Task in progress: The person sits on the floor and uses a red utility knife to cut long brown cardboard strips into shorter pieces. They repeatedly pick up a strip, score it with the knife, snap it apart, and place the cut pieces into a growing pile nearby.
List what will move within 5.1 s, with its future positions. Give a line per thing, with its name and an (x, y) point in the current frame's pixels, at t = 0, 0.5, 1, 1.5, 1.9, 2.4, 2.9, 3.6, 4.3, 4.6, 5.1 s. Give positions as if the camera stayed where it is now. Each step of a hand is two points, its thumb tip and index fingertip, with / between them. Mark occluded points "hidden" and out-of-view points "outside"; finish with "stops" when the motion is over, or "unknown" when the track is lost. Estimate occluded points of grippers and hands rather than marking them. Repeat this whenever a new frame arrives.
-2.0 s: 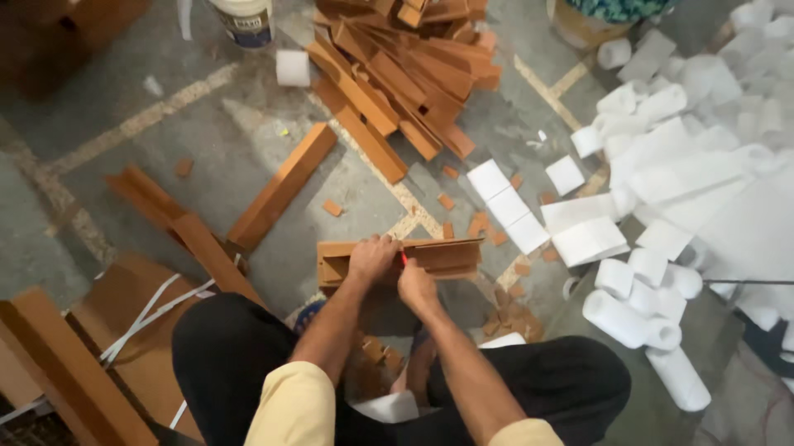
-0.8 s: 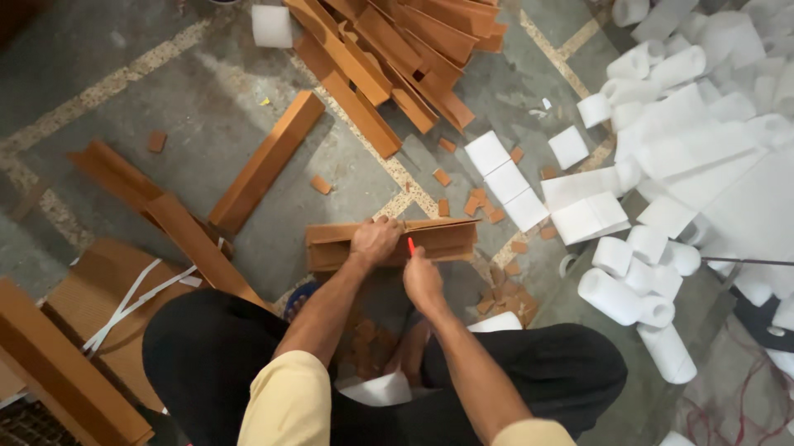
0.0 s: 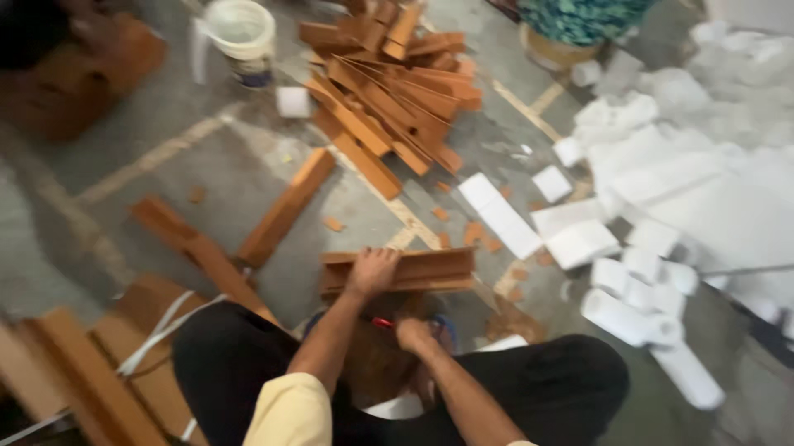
brown angled cardboard strip: (402, 258) (401, 255) (444, 208) (451, 243) (444, 244) (428, 246) (372, 200) outside stops
notched brown cardboard template strip: (402, 271) (402, 271) (405, 279) (381, 280) (381, 280) (381, 280) (381, 280) (381, 280) (372, 246) (378, 257) (520, 229)
brown angled cardboard strip: (287, 208) (287, 208) (287, 208) (287, 208) (287, 208) (287, 208) (287, 208) (287, 208) (284, 184) (282, 173) (389, 178)
left hand: (389, 271)/(393, 256) (389, 269)/(389, 260) (412, 269)/(407, 249) (432, 244)/(424, 239) (426, 243)/(423, 240) (424, 242)/(424, 240) (361, 199)/(360, 189) (348, 210)/(335, 186) (253, 228)/(248, 223) (283, 211)/(269, 200) (365, 227)/(368, 224)
right hand: (400, 333)/(399, 330) (410, 256)/(406, 248) (457, 218)/(457, 205) (442, 247)/(443, 239) (440, 253)/(437, 249) (426, 253)/(421, 255) (388, 281)/(387, 258) (421, 116)/(425, 103) (410, 260)/(408, 240) (416, 266)/(412, 250) (512, 235)/(506, 230)

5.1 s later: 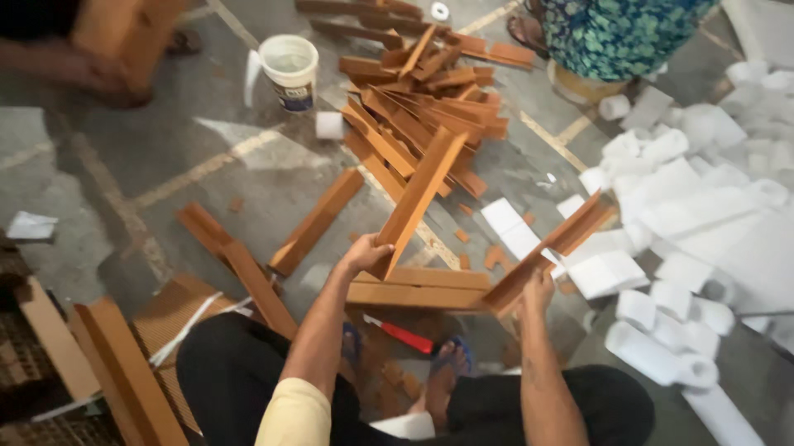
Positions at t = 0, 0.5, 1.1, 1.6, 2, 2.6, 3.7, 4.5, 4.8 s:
red utility knife: (403, 336) (403, 336) (403, 336) (403, 336) (403, 336) (403, 336) (433, 321) (425, 296) (421, 286)
notched brown cardboard template strip: (548, 255) (438, 273) (411, 279) (406, 281) (411, 286) (412, 281) (413, 282) (416, 275) (414, 271)
brown angled cardboard strip: (419, 202) (397, 277) (409, 272) (405, 271) (412, 274) (413, 269) (417, 275) (418, 269) (416, 267)
left hand: (394, 248)/(396, 245) (354, 272)/(359, 266) (336, 277)/(342, 265) (332, 268)/(329, 268) (334, 273)/(335, 272) (328, 262)/(322, 251) (397, 275)/(398, 275) (403, 271)/(403, 273) (402, 272)/(404, 271)
right hand: (539, 264)/(532, 259) (480, 289)/(476, 278) (449, 271)/(442, 264) (469, 287)/(499, 267) (476, 283)/(494, 272) (474, 283)/(484, 273) (432, 328)/(435, 312) (421, 307)/(430, 303) (420, 295)/(427, 295)

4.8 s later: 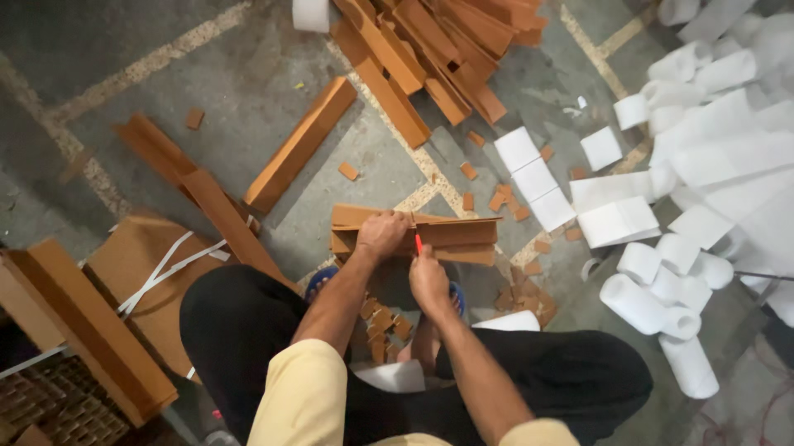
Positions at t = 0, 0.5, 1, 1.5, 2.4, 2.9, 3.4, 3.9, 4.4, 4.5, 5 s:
red utility knife: (418, 243) (422, 249) (432, 257) (429, 246) (391, 296) (399, 286) stops
notched brown cardboard template strip: (416, 237) (420, 246) (420, 250) (418, 239) (432, 264) (420, 270) (417, 283) (432, 365) stops
brown angled cardboard strip: (416, 223) (417, 217) (420, 221) (421, 224) (419, 224) (412, 226) (423, 205) (502, 203) (458, 215) (458, 220) (422, 211)
left hand: (399, 227)/(401, 224) (403, 228)/(403, 225) (409, 227)/(412, 221) (410, 227)/(414, 221) (408, 242)/(413, 232) (387, 260)/(400, 237) (390, 259)/(396, 250) (490, 253)/(493, 226) (457, 265)/(459, 256) (453, 262)/(447, 252) (418, 233)/(418, 230)
right hand: (416, 254)/(424, 253) (418, 263)/(427, 263) (426, 267)/(439, 262) (426, 259)/(434, 258) (398, 308)/(401, 302) (420, 249)/(417, 239) (440, 224)/(434, 218) (501, 237)/(502, 227) (466, 253)/(461, 255) (465, 251)/(462, 252) (441, 267)/(436, 266)

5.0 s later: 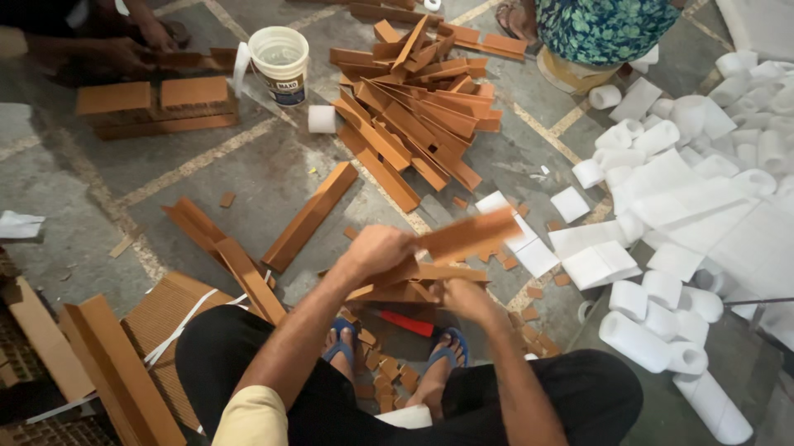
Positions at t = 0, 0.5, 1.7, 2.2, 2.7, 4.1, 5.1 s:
red utility knife: (404, 322) (404, 322) (404, 322) (404, 322) (404, 322) (404, 322) (388, 324)
notched brown cardboard template strip: (409, 290) (409, 290) (395, 259) (420, 297) (410, 292) (403, 286) (400, 279)
brown angled cardboard strip: (422, 251) (420, 162) (497, 76) stops
brown angled cardboard strip: (310, 216) (310, 216) (312, 197) (401, 261) (405, 269) (406, 274) (413, 279)
left hand: (411, 247)/(413, 248) (392, 220)/(393, 217) (308, 232)/(294, 222) (347, 271)/(355, 265) (339, 268)/(340, 268) (326, 274)/(324, 270) (384, 274)/(382, 275)
right hand: (439, 285)/(435, 288) (429, 229)/(430, 220) (440, 283)/(431, 269) (458, 290)/(445, 271) (460, 289)/(446, 275) (464, 287)/(482, 275) (403, 323)/(398, 310)

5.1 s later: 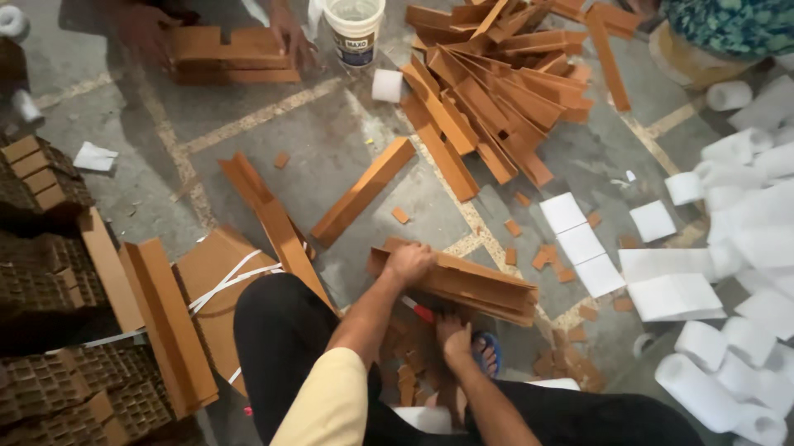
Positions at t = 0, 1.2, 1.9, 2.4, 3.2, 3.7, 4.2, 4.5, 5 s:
red utility knife: (423, 312) (459, 287) (459, 282) (460, 278) (467, 288) (459, 269) (424, 317) (451, 311) (451, 311)
notched brown cardboard template strip: (453, 284) (457, 270) (456, 268) (455, 264) (454, 267) (450, 268) (453, 281) (453, 283) (456, 289)
brown angled cardboard strip: (457, 270) (459, 258) (455, 251) (458, 250) (458, 254) (455, 255) (458, 270) (456, 271) (478, 227)
left hand: (429, 261)/(426, 261) (441, 256)/(442, 255) (441, 258)/(443, 255) (441, 251)/(443, 247) (447, 255)/(449, 253) (446, 251)/(451, 242) (437, 275)/(448, 258) (430, 284)/(444, 265) (442, 277)/(447, 266)
right hand: (439, 314)/(436, 300) (455, 300)/(467, 290) (455, 291)/(464, 290) (455, 290)/(465, 291) (459, 294)/(475, 289) (458, 271)/(465, 272) (440, 324)/(437, 311) (461, 273)/(461, 263) (504, 244)/(499, 229)

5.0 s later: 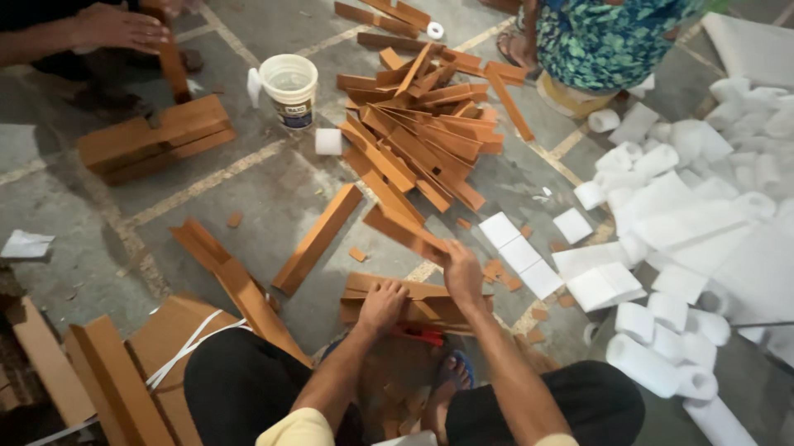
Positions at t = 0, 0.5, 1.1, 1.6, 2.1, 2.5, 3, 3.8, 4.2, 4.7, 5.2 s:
notched brown cardboard template strip: (418, 307) (413, 320) (413, 320) (413, 320) (413, 320) (413, 320) (401, 322) (396, 327) (398, 331) (394, 328) (392, 327)
brown angled cardboard strip: (424, 244) (501, 268) (490, 273) (415, 212) (450, 127) (455, 69) hidden hidden hidden hidden hidden
nested bunch of brown cardboard strips: (118, 387) (118, 387) (118, 387) (118, 387) (118, 387) (118, 387) (118, 387) (91, 430) (122, 416) (127, 414) (175, 410)
left hand: (404, 300)/(407, 289) (473, 272)/(468, 264) (477, 269)/(478, 265) (408, 224)/(409, 223) (392, 184)/(377, 159) (230, 296)/(212, 283) (257, 342)/(233, 333) (115, 427)/outside (159, 397)/(118, 399) (141, 408)/(82, 419) (197, 423)/(161, 402)
right hand: (451, 256)/(445, 244) (484, 274)/(488, 267) (485, 278)/(476, 283) (437, 313)/(434, 295) (469, 208)/(481, 195) (430, 293)/(436, 276) (436, 318)/(436, 298) (433, 317)/(437, 302) (433, 318)/(434, 302) stops

